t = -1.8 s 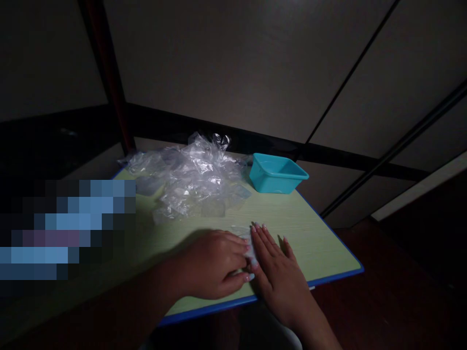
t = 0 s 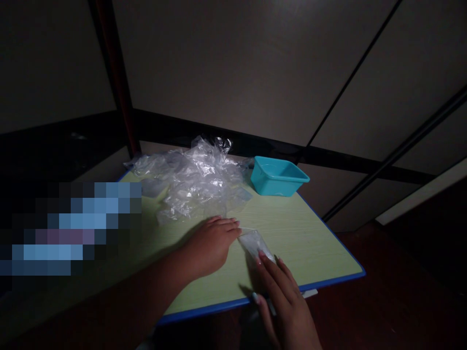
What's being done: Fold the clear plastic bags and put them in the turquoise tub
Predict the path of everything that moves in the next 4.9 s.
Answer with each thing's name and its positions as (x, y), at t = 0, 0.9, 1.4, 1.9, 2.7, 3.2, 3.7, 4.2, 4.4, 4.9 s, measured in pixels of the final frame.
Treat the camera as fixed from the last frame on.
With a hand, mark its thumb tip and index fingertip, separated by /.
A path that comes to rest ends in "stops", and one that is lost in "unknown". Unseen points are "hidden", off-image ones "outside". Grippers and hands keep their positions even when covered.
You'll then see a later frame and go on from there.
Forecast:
left hand: (225, 241)/(245, 233) (236, 249)/(252, 254) (237, 247)/(255, 250) (232, 239)/(249, 234) (237, 243)/(252, 236) (243, 246)/(249, 244) (240, 244)/(248, 242) (246, 253)/(252, 252) (246, 256)/(252, 254) (247, 259)/(251, 259)
right hand: (262, 292)/(256, 262) (262, 294)/(251, 270) (264, 292)/(259, 264) (278, 281)/(281, 250) (268, 279)/(274, 247) (267, 279)/(274, 246) (266, 280)/(273, 246) (264, 279)/(271, 245) (263, 280)/(267, 247) (262, 286)/(264, 251)

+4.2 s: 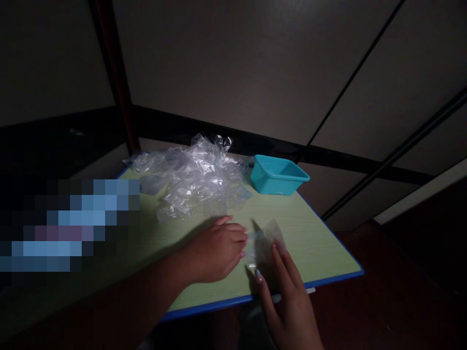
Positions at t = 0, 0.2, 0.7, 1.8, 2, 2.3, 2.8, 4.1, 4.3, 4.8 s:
folded clear plastic bag: (261, 246) (261, 245) (256, 248) (250, 245) (252, 245) (253, 246) (255, 247) (251, 250) stops
left hand: (245, 252)/(251, 250) (246, 255)/(251, 252) (246, 257)/(250, 257) (243, 243)/(242, 247) (246, 254)/(254, 245) (245, 260)/(256, 244) (246, 278)/(257, 261) (245, 272)/(253, 252) (244, 275)/(248, 263) (242, 277)/(255, 263)
right hand: (264, 277)/(271, 244) (262, 278)/(267, 245) (261, 284)/(264, 249) (245, 276)/(242, 243) (244, 279)/(239, 248) (243, 284)/(239, 249) (263, 302)/(262, 258) (249, 267)/(256, 229) (249, 262)/(256, 228) (255, 296)/(250, 248)

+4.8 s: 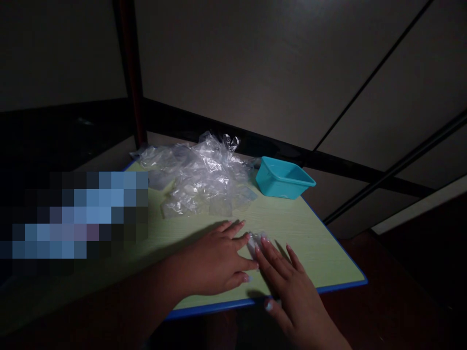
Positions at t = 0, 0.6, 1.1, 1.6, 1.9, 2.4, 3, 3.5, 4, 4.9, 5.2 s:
folded clear plastic bag: (255, 249) (268, 257) (266, 255) (264, 255) (266, 253) (300, 234) (358, 221) (374, 224) outside (323, 199) (296, 197)
turquoise plastic tub: (284, 179) (284, 179) (284, 179) (284, 179) (284, 179) (284, 179) (284, 179) (286, 179) (307, 200) (304, 205) (306, 206)
left hand: (249, 279)/(261, 266) (251, 275)/(263, 264) (255, 301)/(270, 272) (257, 296)/(271, 268) (254, 240)/(258, 218) (278, 225)/(272, 234) (313, 212)/(309, 211) (279, 183)/(276, 180) (282, 214)/(288, 214) (278, 220)/(285, 219) (279, 220)/(286, 220)
right hand: (260, 299)/(257, 250) (305, 245)/(292, 233) (273, 247)/(285, 258) (269, 259)/(280, 263) (271, 255)/(277, 258) (292, 233)/(295, 240) (330, 230)/(322, 236) (351, 232)/(344, 240) (431, 224)/(416, 228) unknown

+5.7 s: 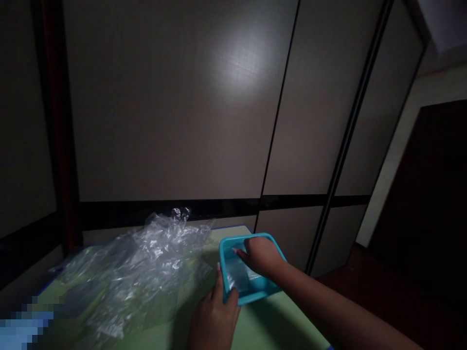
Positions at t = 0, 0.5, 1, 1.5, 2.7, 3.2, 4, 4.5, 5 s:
turquoise plastic tub: (252, 267) (258, 264) (239, 242) stops
long clear plastic bag: hidden hidden (144, 294) (138, 284) (168, 287) (177, 316) (188, 306) (179, 293) (179, 299)
left hand: (227, 302)/(234, 292) (232, 297)/(235, 271) (165, 291)/(171, 273) (122, 272)/(132, 275) (122, 264)/(152, 255) (163, 282)/(164, 290) (186, 337)/(195, 294) (173, 306)/(170, 311) (177, 312)/(163, 319)
right hand: (237, 252)/(247, 256) (253, 283)/(253, 285) (240, 249)/(239, 244) (145, 259)/(157, 252) (201, 279)/(211, 278) (203, 306)/(207, 300) (200, 286)/(211, 294) (202, 284)/(198, 281) (197, 308)/(194, 289)

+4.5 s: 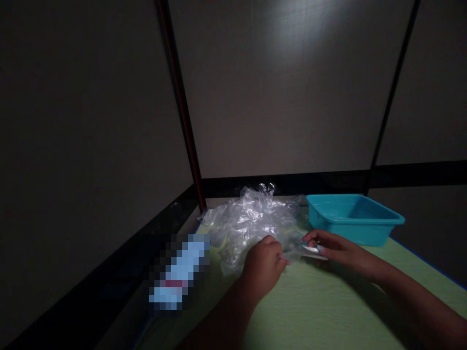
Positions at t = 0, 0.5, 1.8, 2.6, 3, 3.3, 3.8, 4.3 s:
long clear plastic bag: (288, 251) (290, 256) (283, 265) (299, 290) (300, 294) (300, 291) (310, 294) (318, 295)
right hand: (316, 247)/(306, 245) (316, 268)/(304, 251) (319, 236)/(319, 248) (324, 256)/(329, 256) (338, 271)/(347, 276) (334, 246)/(336, 245) (315, 293)/(307, 258) (354, 289)/(347, 260)

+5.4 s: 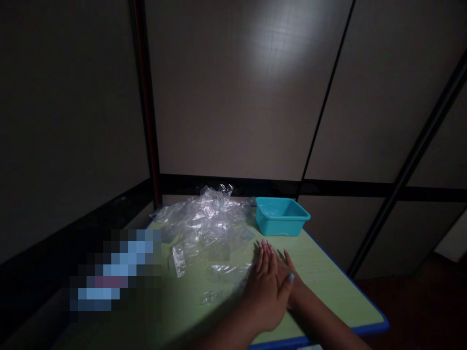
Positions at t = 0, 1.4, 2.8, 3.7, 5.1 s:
left hand: (291, 278)/(273, 250) (213, 270)/(212, 264) (214, 270)/(214, 267) (211, 275)/(217, 272) (212, 274)/(218, 278)
right hand: (261, 278)/(257, 250) (264, 267)/(261, 246) (242, 266)/(230, 272) (241, 265)/(234, 268) (242, 267)/(233, 270)

